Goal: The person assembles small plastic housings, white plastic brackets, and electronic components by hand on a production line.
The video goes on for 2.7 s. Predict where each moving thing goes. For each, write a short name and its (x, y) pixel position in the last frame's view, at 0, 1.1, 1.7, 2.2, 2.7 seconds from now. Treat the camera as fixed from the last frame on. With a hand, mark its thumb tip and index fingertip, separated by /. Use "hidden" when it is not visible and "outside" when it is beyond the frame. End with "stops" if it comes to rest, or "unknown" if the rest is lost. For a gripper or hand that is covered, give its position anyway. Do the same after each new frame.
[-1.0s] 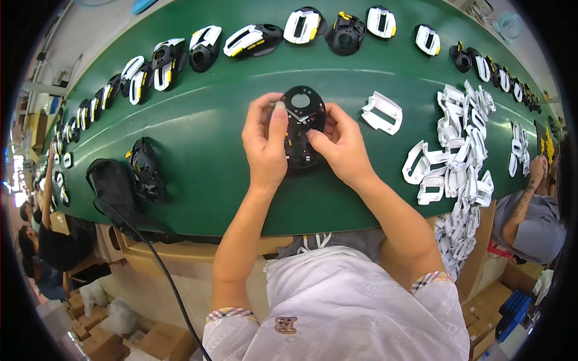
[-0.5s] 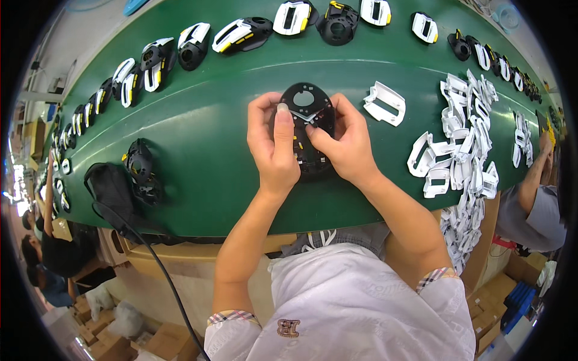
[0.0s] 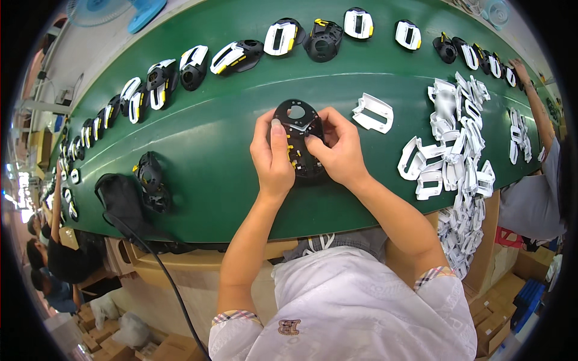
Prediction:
black plastic housing with yellow parts: (299, 141) (299, 139) (294, 129) stops
left hand: (279, 125)/(286, 114) (268, 123)/(273, 125) outside outside/(283, 351) (254, 358)/(299, 347)
right hand: (309, 140)/(312, 129) (312, 137)/(311, 122) stops

